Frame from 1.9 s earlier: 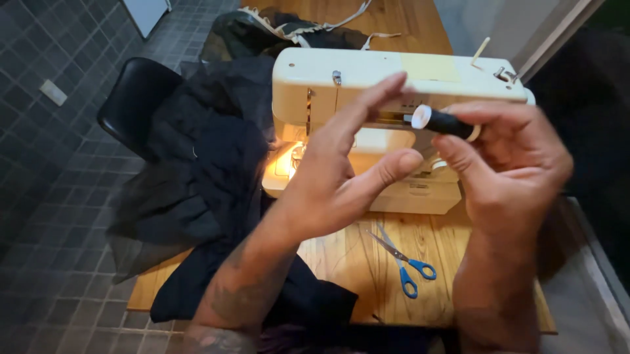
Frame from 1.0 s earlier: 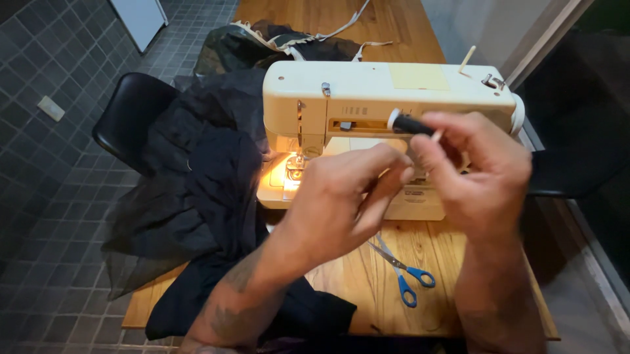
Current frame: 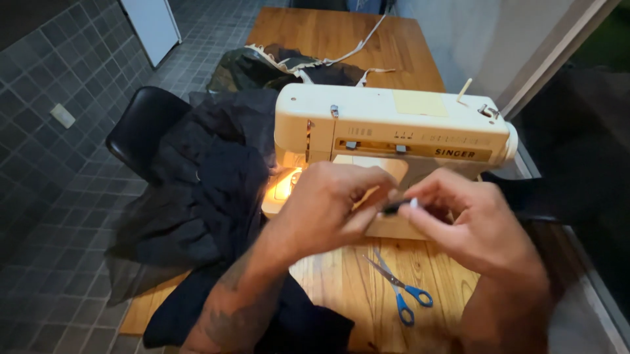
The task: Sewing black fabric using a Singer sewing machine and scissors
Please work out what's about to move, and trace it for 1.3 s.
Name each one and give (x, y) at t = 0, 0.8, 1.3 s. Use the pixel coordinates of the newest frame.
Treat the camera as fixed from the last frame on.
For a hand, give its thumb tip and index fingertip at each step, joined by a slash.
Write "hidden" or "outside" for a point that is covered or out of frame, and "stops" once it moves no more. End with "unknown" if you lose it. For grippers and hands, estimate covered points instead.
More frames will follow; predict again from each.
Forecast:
black thread spool: (398, 206) (360, 288) outside
left hand: (381, 199)/(388, 196) (345, 320)/(346, 327) (342, 337)/(345, 338)
right hand: (404, 213)/(406, 207) (371, 298)/(378, 289) outside

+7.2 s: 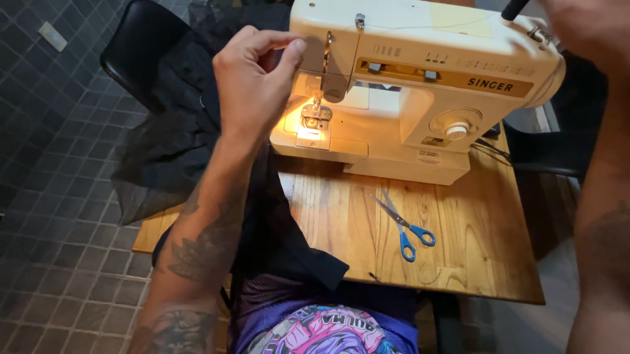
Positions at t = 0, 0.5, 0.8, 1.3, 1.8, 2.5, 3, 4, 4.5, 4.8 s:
left hand: (300, 42)/(301, 40) (307, 45)/(310, 42) (322, 78)/(323, 73) (331, 130)/(335, 130) (332, 182)/(330, 168) (307, 116)/(295, 110) (297, 114)/(288, 115) (299, 107)/(291, 108) (291, 107)/(286, 109) (301, 106)/(292, 113)

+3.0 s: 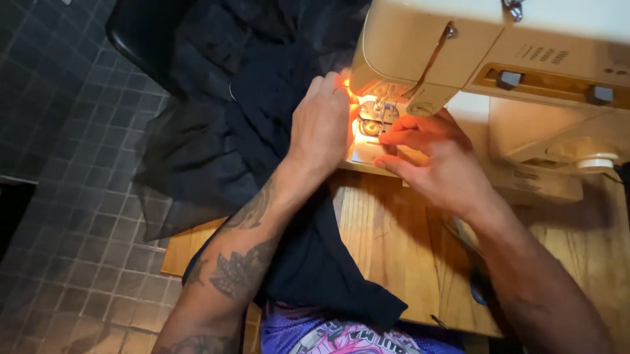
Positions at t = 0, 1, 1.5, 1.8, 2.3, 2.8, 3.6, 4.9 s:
metal bobbin cover slide plate: (368, 152) (370, 136) (378, 139) stops
left hand: (350, 113)/(339, 114) (355, 106)/(345, 107) (346, 109)/(340, 112) (366, 117)/(352, 126) (560, 180)/(534, 135) (572, 96)/(572, 92) (511, 58)/(515, 48) (380, 101)/(372, 106)
right hand: (381, 162)/(386, 143) (383, 144)/(406, 144) (392, 158)/(404, 149) (548, 179)/(545, 168) outside outside (510, 106)/(618, 22) (498, 124)/(515, 109)

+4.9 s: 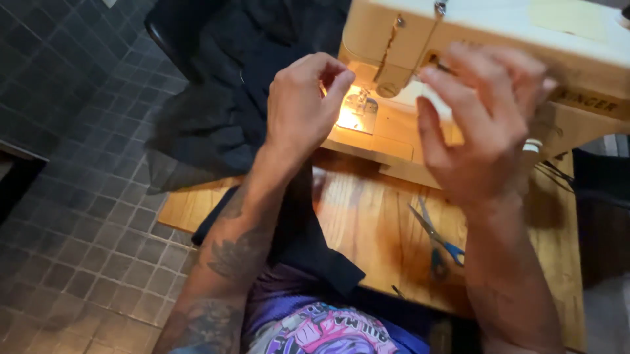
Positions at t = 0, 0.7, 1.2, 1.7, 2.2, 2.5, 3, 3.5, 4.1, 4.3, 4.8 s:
left hand: (348, 72)/(343, 78) (320, 22)/outside (326, 27)/outside (363, 68)/outside (346, 28)/outside (345, 28)/outside (371, 66)/outside (365, 42)/outside (376, 64)/outside (375, 59)/outside (349, 30)/outside
right hand: (426, 83)/(432, 67) (361, 62)/(366, 52) (319, 102)/(359, 27) (356, 74)/(364, 72) (389, 57)/(392, 61) (377, 82)/(388, 66) (359, 76)/(373, 61) (386, 59)/(390, 61) (370, 82)/(381, 62) (377, 69)/(383, 65) (383, 63)/(384, 65)

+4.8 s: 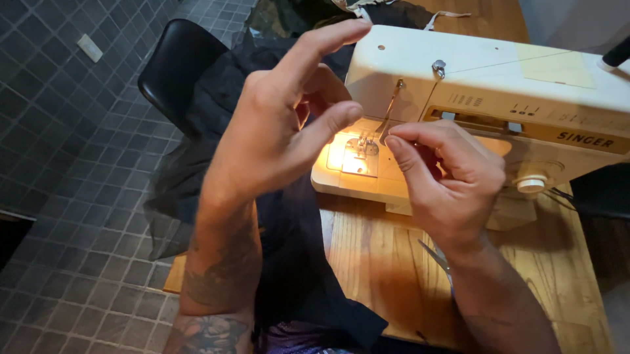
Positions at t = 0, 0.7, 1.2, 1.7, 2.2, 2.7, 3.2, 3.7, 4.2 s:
left hand: (358, 110)/(361, 29) (413, 146)/(419, 104) (415, 126)/(421, 101) (411, 116)/(402, 130) (383, 72)/(378, 80) (385, 75)/(380, 50) (382, 84)/(378, 57) (398, 79)/(395, 76) (373, 73)/(371, 78)
right hand: (391, 133)/(393, 136) (432, 134)/(433, 131) (425, 131)/(430, 131) (390, 155)/(421, 102) (426, 97)/(428, 95) (423, 91)/(419, 89) (414, 90)/(410, 88) (407, 88)/(406, 88) (359, 134)/(361, 134)

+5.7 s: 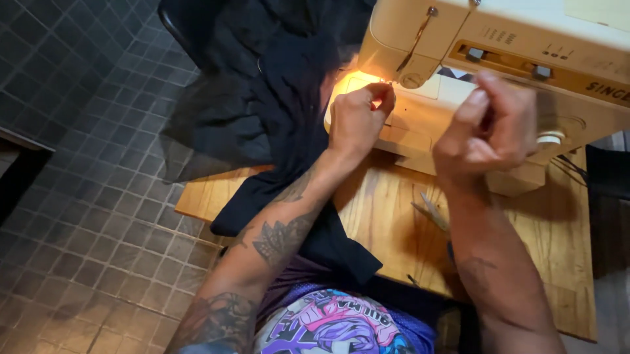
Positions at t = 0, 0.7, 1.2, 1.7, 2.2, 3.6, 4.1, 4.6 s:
left hand: (391, 93)/(392, 91) (394, 99)/(395, 97) (377, 96)/(376, 92) (371, 117)/(370, 111) (369, 114)/(362, 110) (362, 104)/(355, 103) (356, 95)/(349, 95) (362, 104)/(361, 102)
right hand: (485, 95)/(477, 81) (576, 73)/(568, 54) (439, 111)/(426, 108) (380, 125)/(371, 111) (376, 116)/(377, 112) (363, 116)/(368, 102) (375, 110)/(372, 109) (372, 109)/(371, 110)

